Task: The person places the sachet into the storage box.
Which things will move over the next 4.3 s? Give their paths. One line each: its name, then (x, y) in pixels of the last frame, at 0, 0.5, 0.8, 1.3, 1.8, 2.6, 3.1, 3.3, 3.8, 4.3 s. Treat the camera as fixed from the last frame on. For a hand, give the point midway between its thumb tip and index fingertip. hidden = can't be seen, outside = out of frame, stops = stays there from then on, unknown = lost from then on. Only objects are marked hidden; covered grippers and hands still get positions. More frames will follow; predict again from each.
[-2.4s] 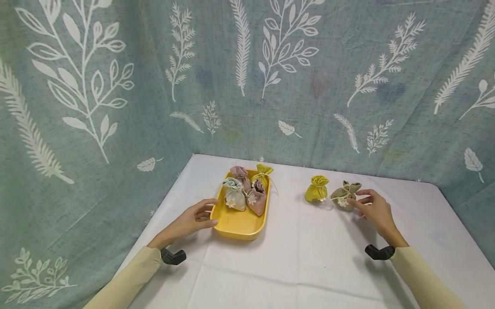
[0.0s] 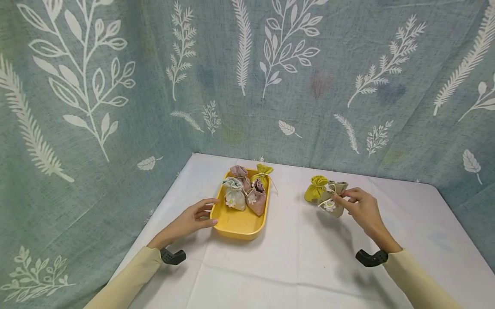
grey-beige drawstring sachet with white flower: (333, 199) (318, 201) (309, 200) (297, 196) (282, 195) (257, 202) (253, 209) (251, 215) stops
right hand: (325, 196) (310, 196) (302, 196) (289, 194) (274, 193) (250, 201) (246, 206) (249, 202) (285, 197) (312, 193)

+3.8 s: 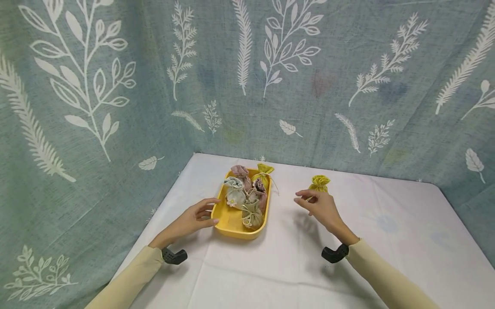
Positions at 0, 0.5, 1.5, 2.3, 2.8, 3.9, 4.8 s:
yellow drawstring sachet: (319, 185) (319, 185) (317, 192) (313, 194) (307, 193) (280, 197) (253, 214)
right hand: (286, 197) (313, 192) (311, 188) (309, 189) (303, 189) (276, 190) (250, 205)

